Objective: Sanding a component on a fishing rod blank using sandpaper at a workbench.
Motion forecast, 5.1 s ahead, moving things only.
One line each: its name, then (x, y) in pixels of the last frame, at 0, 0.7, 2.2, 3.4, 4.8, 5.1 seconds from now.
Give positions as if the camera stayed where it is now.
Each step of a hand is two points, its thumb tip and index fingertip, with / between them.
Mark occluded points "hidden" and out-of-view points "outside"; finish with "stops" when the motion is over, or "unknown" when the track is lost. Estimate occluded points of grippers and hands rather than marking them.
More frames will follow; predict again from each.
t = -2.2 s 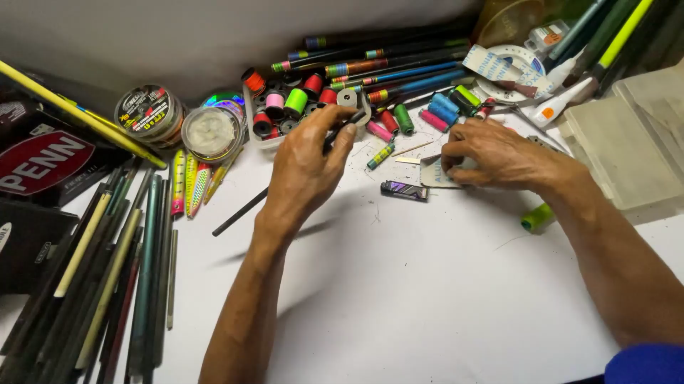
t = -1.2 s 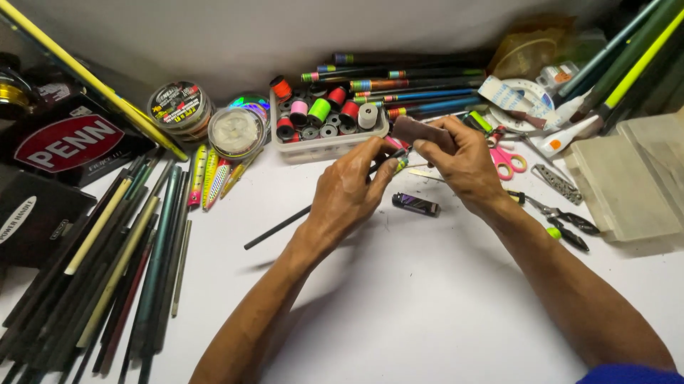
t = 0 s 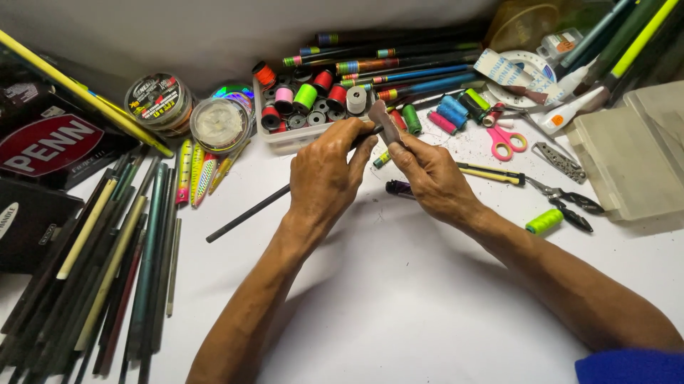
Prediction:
right hand: (392, 144)/(375, 122) (389, 138)/(368, 131) (389, 146)/(371, 155) (393, 146)/(376, 156) (390, 143)/(375, 156) (389, 140)/(372, 153)

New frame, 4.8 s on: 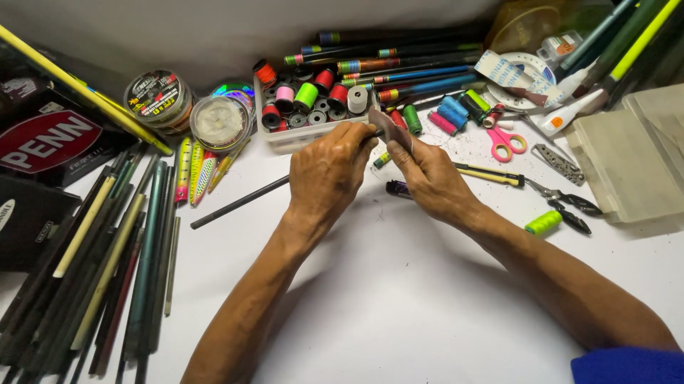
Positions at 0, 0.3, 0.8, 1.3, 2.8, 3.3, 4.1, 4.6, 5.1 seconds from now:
thin black fishing rod blank: (285, 180) (284, 181) (285, 184) (291, 186) (286, 180) (280, 178) (287, 190) (286, 205) (290, 198)
brown sandpaper piece: (391, 128) (390, 129) (390, 129) (391, 126) (392, 130) (411, 117) (402, 136) (388, 130) (407, 133)
left hand: (373, 140)/(373, 137) (373, 138)/(372, 132) (376, 140)/(374, 136) (380, 150)/(380, 145) (371, 137)/(368, 134) (374, 137)/(374, 127) (374, 138)/(372, 129) (370, 128)/(368, 122) (377, 139)/(374, 127)
right hand: (393, 143)/(378, 156) (392, 140)/(375, 152) (390, 135)/(371, 134) (389, 131)/(369, 125) (388, 136)/(369, 132) (409, 118)/(389, 107) (402, 143)/(394, 129) (391, 142)/(387, 116) (394, 139)/(384, 114)

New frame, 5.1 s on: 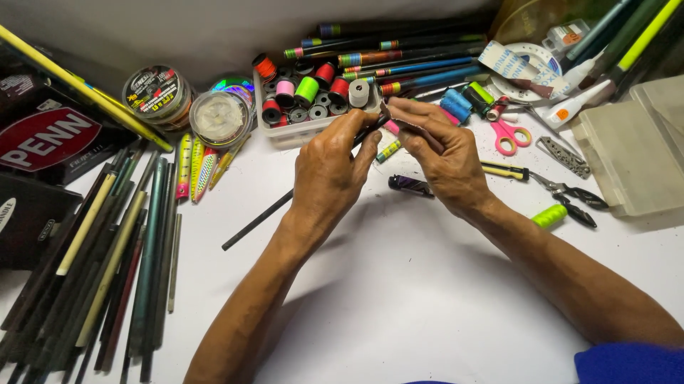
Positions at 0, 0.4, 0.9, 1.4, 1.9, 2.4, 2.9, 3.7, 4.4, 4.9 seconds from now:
brown sandpaper piece: (410, 127) (394, 128) (394, 131) (394, 130) (395, 129) (396, 127) (395, 129) stops
left hand: (379, 134)/(377, 122) (371, 133)/(369, 124) (374, 135)/(372, 129) (377, 137)/(375, 131) stops
right hand: (397, 134)/(387, 108) (395, 140)/(381, 112) stops

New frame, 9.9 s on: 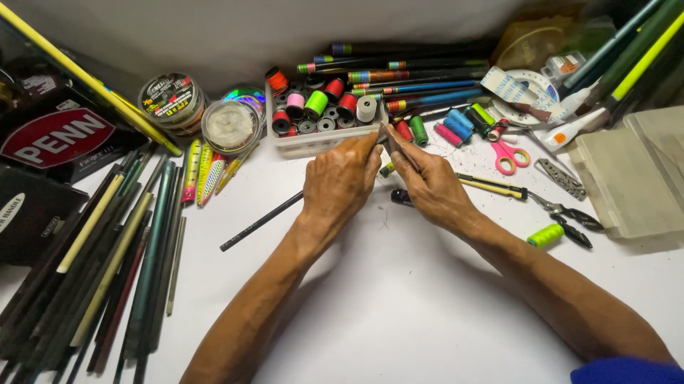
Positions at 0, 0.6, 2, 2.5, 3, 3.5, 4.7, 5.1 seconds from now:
brown sandpaper piece: (394, 145) (396, 146) (399, 146) (412, 134) (399, 142) (398, 143) (395, 143) (414, 133)
left hand: (380, 148)/(377, 138) (384, 154)/(378, 144) (383, 151)/(374, 152) (380, 149)/(372, 145) (385, 153)/(375, 154) (388, 155)/(378, 155) (388, 155)/(379, 156) (379, 146)/(373, 144)
right hand: (397, 155)/(384, 126) (393, 151)/(380, 125) (399, 151)/(385, 125) (412, 138)/(398, 112) (400, 148)/(385, 124) (398, 147)/(383, 121) (397, 149)/(383, 125) (415, 135)/(401, 107)

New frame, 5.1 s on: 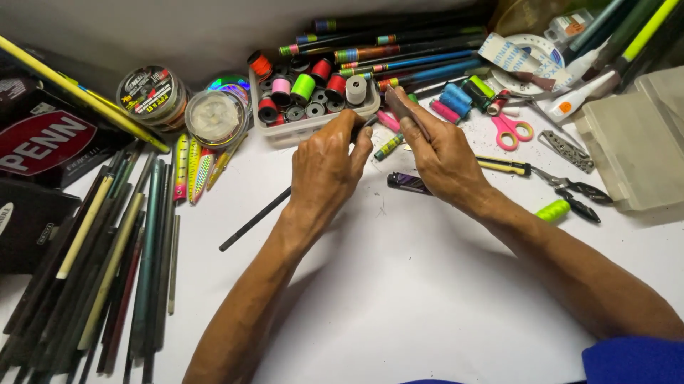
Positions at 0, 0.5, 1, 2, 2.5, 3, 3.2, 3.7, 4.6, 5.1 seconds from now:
brown sandpaper piece: (405, 114) (394, 128) (388, 128) (390, 124) (386, 125) (388, 122) (389, 125) (396, 124) (395, 125) (394, 131)
left hand: (368, 130)/(362, 128) (372, 132)/(367, 134) (366, 130)/(361, 133) (377, 136)/(370, 139) (368, 129)/(362, 133) (379, 137)/(372, 140) (373, 134)/(367, 139) (359, 125)/(354, 130) stops
right hand: (405, 116)/(389, 86) (393, 137)/(377, 107) (392, 140)/(376, 111) (392, 134)/(372, 105) (393, 135)/(374, 107) (392, 133)/(371, 107) (395, 134)/(373, 104) (405, 133)/(382, 100) (396, 140)/(372, 108) (404, 141)/(379, 111)

